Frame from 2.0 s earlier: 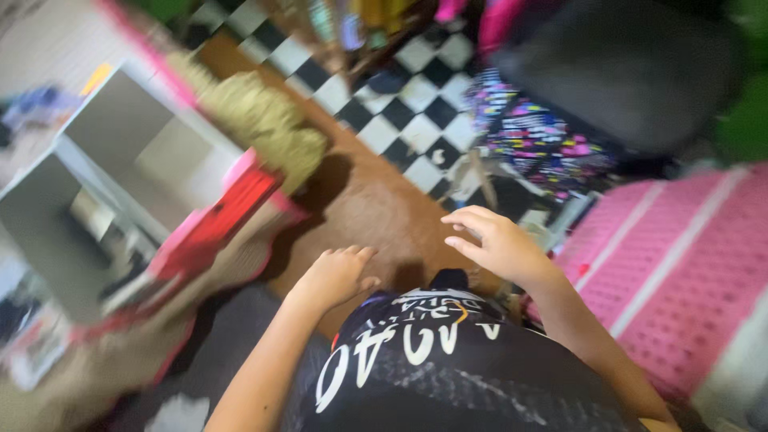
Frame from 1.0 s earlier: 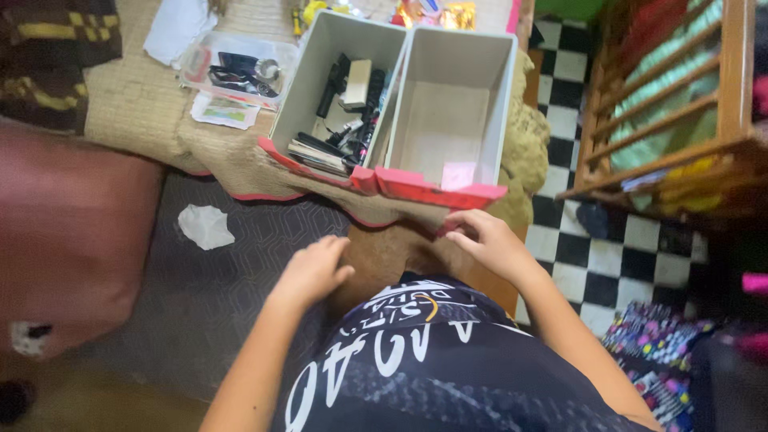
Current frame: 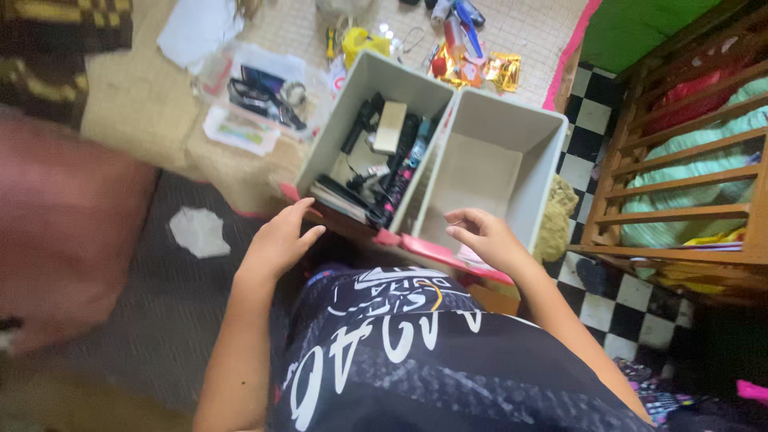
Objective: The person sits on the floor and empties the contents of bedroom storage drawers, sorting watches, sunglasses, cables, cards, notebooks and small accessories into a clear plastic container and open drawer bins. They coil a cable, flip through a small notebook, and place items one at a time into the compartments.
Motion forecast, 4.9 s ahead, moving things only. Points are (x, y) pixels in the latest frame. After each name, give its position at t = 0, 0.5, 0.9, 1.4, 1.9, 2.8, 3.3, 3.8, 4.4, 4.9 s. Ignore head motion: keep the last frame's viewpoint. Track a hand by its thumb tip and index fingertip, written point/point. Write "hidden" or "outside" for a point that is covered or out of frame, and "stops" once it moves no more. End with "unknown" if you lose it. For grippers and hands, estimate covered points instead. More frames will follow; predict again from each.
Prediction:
grey drawer with pink front, filled with hair tools and notebooks: (377, 144) (377, 144) (378, 161) (374, 158) (368, 153) (374, 158) stops
small flat beige box: (390, 127) (390, 127) (390, 127) (390, 127) (390, 127) (381, 127) (383, 123) (354, 166) (356, 132) (354, 127)
left hand: (323, 228)/(310, 199) (283, 194)/(284, 178) (328, 176)/(327, 155) (317, 173)/(311, 164) (312, 174)/(305, 162) (324, 184)/(320, 167) (324, 194)/(322, 179) (322, 200)/(325, 186) (319, 202)/(321, 190) (324, 202)/(327, 187)
right hand: (451, 231)/(449, 220) (391, 195)/(417, 193) (409, 206)/(432, 205) (410, 205)/(426, 195) (403, 194)/(419, 185) (372, 163)/(390, 150) (373, 143)/(399, 119) (344, 175)/(359, 172) (347, 149)/(367, 132) (381, 138)/(385, 134)

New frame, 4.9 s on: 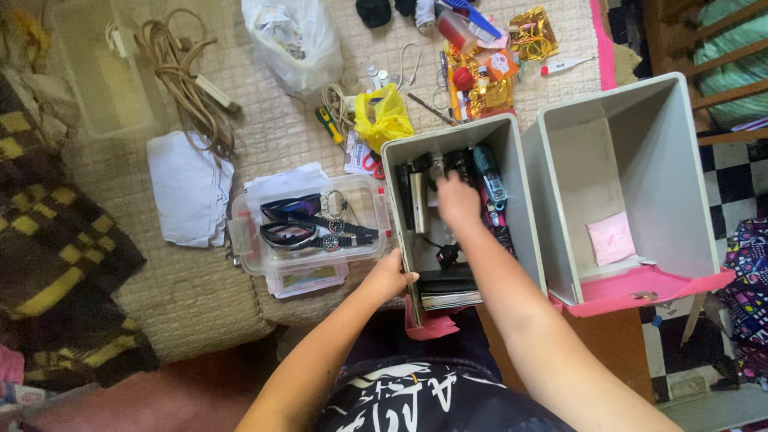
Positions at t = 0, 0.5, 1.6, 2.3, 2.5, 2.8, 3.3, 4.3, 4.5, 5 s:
coiled white cable with plug: (337, 106) (337, 106) (333, 95) (350, 87) (377, 130) (414, 207) (413, 258) (388, 285) (385, 307) (356, 286)
left hand: (419, 276)/(407, 257) (418, 276)/(411, 259) (429, 280)/(414, 271) (433, 272)/(417, 258) (416, 251)/(392, 221) (399, 269)/(375, 201) (385, 283)/(392, 255) (347, 306)/(339, 291) (345, 346)/(349, 273) (360, 280)/(361, 251)
right hand: (439, 183)/(440, 175) (447, 216)/(454, 201) (334, 108)/(327, 84) (374, 89)/(365, 82) (410, 135)/(404, 129) (442, 210)/(441, 201) (469, 255)/(441, 245) (446, 277)/(433, 263) (448, 285)/(435, 271) (400, 306)/(392, 293)

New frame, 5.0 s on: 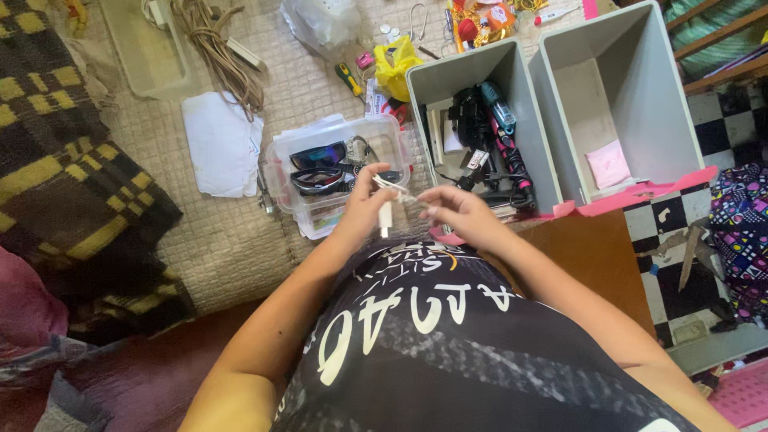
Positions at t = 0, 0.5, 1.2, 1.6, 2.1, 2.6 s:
coiled white cable with plug: (391, 192) (402, 199) (411, 161) (442, 153) (454, 160) (339, 140)
left hand: (392, 194)/(390, 171) (407, 192)/(397, 159) (412, 186)/(402, 158) (437, 160)/(434, 144) (455, 163)/(453, 154) (355, 146)/(339, 139)
right hand: (430, 211)/(421, 203) (418, 198)/(414, 187) (427, 158)/(423, 158) (464, 162)/(460, 157) (476, 160)/(468, 155) (445, 138)/(436, 136)

